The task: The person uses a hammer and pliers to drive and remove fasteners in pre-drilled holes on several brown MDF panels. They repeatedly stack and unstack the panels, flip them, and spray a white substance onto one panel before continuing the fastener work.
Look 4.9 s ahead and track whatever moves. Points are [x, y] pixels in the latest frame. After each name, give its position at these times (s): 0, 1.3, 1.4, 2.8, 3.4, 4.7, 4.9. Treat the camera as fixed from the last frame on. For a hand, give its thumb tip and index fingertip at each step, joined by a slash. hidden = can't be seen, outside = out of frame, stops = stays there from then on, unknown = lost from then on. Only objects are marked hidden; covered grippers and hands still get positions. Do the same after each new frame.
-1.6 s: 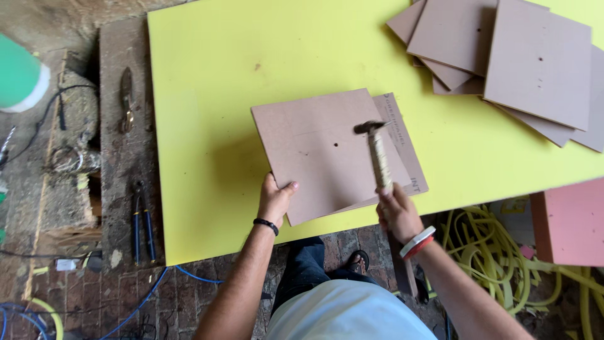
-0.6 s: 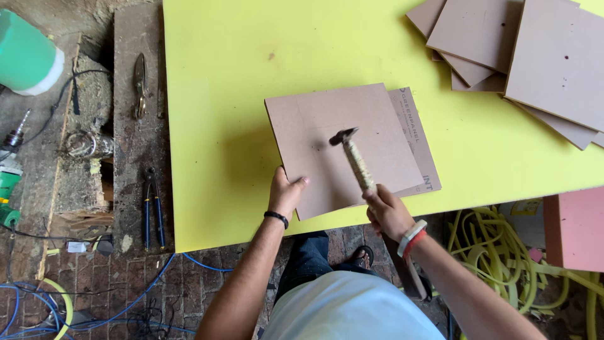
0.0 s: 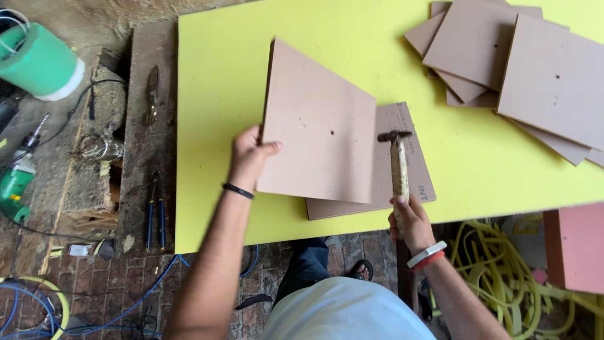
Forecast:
hammer with wrapped handle: [401, 198] [348, 155] [347, 160] hidden [353, 174] stops
blue-handled pincer pliers: [156, 208] [150, 193] [152, 193] [250, 104] [274, 90] [305, 182] [331, 167]
brown MDF panel with white label: [321, 130] [312, 163] [312, 163] [316, 172] stops
left hand: [280, 144]/[280, 129] [181, 200]/[156, 190] [183, 205]/[158, 193] [300, 209]/[285, 159] [300, 211]/[286, 160] stops
right hand: [402, 197]/[393, 204] [346, 167]/[346, 148] [338, 167]/[345, 149] [266, 119]/[269, 80] [286, 73]/[285, 66] [315, 183]/[344, 161] [346, 156]/[353, 149]

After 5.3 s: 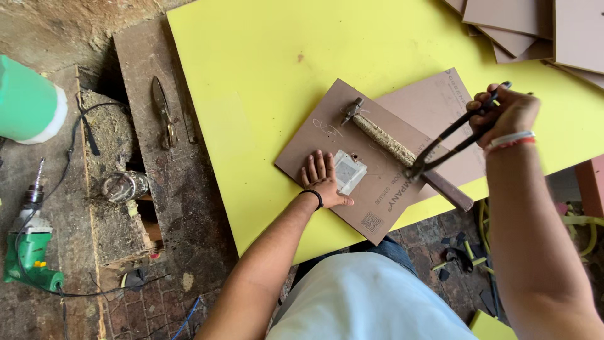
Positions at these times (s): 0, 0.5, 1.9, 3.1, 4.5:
hammer with wrapped handle: [408, 158] [408, 158] [388, 156] [196, 211] [196, 211]
blue-handled pincer pliers: [456, 135] [310, 154] [201, 233] stops
brown MDF panel with white label: [357, 161] [354, 154] [354, 154] [358, 150] outside
left hand: [352, 204]/[327, 152] [290, 184]/[305, 188] [304, 203]/[311, 201] [304, 269]/[310, 252] [426, 172]/[423, 166]
right hand: [499, 88]/[493, 89] [308, 115]/[297, 98] [415, 209]/[422, 200] [388, 177]/[385, 175] outside/[587, 81]

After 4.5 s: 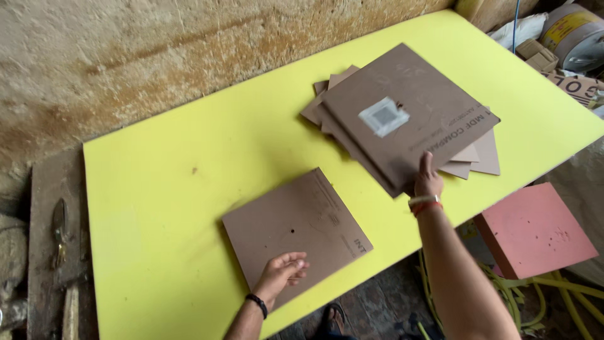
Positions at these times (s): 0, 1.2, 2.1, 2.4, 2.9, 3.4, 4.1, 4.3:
hammer with wrapped handle: [71, 326] [71, 326] [89, 320] [224, 276] [307, 302] [303, 250] [311, 252] [311, 252]
blue-handled pincer pliers: outside outside outside outside outside outside [200, 286] [238, 269]
brown MDF panel with white label: [408, 111] [355, 144] stops
brown MDF panel printed GREENPANEL: [294, 231] [262, 243] [246, 263] [246, 263] [241, 269] [226, 270] stops
left hand: [301, 264]/[304, 257] [217, 270]/[219, 272] outside [231, 327]/[236, 316] [212, 295]/[183, 288] outside [227, 273]/[240, 273] [260, 258]/[275, 262]
right hand: [427, 152]/[417, 171] [323, 249]/[332, 246] [231, 305]/[236, 293] [228, 285]/[241, 275] [308, 311]/[324, 295] [305, 249]/[313, 234] [185, 336]/[179, 290] [223, 315]/[227, 264]

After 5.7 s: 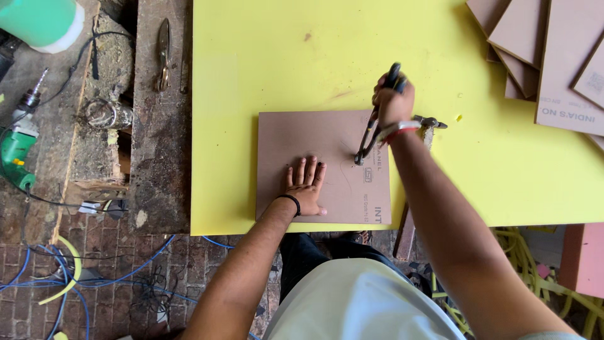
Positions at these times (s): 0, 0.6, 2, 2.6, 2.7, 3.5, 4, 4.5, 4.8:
hammer with wrapped handle: [413, 189] [413, 189] [413, 189] [419, 188] [425, 189] [428, 204] [342, 219] [345, 208] [340, 214]
blue-handled pincer pliers: [377, 118] [375, 148] [495, 151] [484, 155] stops
brown MDF panel printed GREENPANEL: [324, 166] [324, 167] [326, 163] [326, 168] [329, 168] [301, 134] [305, 132] stops
left hand: [324, 214]/[323, 163] [325, 215]/[325, 163] [292, 188]/[295, 170] [275, 172]/[274, 175] [280, 173]/[280, 171] [308, 200]/[311, 166] [294, 198]/[303, 194] [295, 197]/[305, 197] [295, 197]/[305, 198]
right hand: [386, 96]/[386, 80] [369, 137]/[371, 119] [462, 178]/[450, 157] [402, 206]/[429, 192] [413, 203]/[433, 200] [423, 210]/[429, 208] [348, 220]/[355, 207] [355, 214]/[370, 222] [353, 213]/[364, 204]

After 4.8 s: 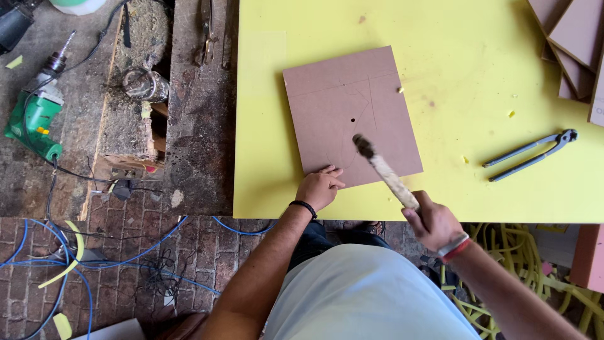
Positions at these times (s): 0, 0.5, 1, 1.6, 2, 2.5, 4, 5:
hammer with wrapped handle: [412, 203] [411, 197] [453, 186] [448, 186] stops
blue-handled pincer pliers: [532, 153] [532, 153] [532, 153] [524, 151] [545, 149] [458, 145] [391, 154] [407, 136]
brown MDF panel printed GREENPANEL: [353, 120] [353, 121] [352, 123] [367, 70] [414, 114] [384, 139] [392, 144] [389, 145]
left hand: [333, 185]/[342, 187] [332, 185]/[340, 182] [311, 174]/[301, 170] [330, 66]/[327, 28] [393, 157]/[405, 143] [338, 176]/[333, 156] [326, 173]/[335, 159] [324, 172]/[334, 157]
right hand: [402, 204]/[410, 195] [404, 199]/[409, 214] [434, 190]/[448, 197] [482, 198]/[481, 158] [546, 145]/[539, 136] [486, 147]/[504, 109] [391, 154]/[419, 106] [445, 80]/[444, 79]

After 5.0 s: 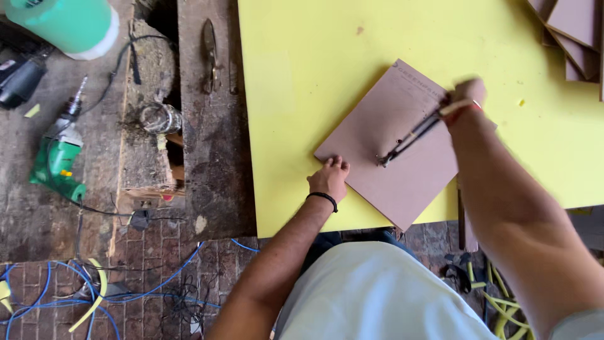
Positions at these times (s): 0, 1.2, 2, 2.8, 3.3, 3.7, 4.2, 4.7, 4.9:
hammer with wrapped handle: [464, 194] [464, 194] [464, 194] [540, 157] [395, 130] [258, 154] [114, 145] [106, 167] [106, 167]
blue-handled pincer pliers: [417, 134] [556, 203] [465, 174] [408, 169] [378, 151] [252, 157] [114, 158] [112, 174] [112, 174]
left hand: [339, 179]/[346, 163] [452, 192]/[467, 208] [469, 169]/[465, 166] [418, 176]/[406, 163] [371, 153]/[371, 140] [272, 148]/[263, 142] [133, 148]/[111, 142] [206, 134]/[199, 120] [324, 171]/[322, 145]
right hand: [448, 75]/[447, 74] outside [491, 231]/[503, 197] [538, 179]/[556, 159] [389, 150]/[390, 130] [268, 188]/[266, 153] [272, 189]/[269, 180] [413, 209]/[422, 205] [420, 216]/[443, 216]

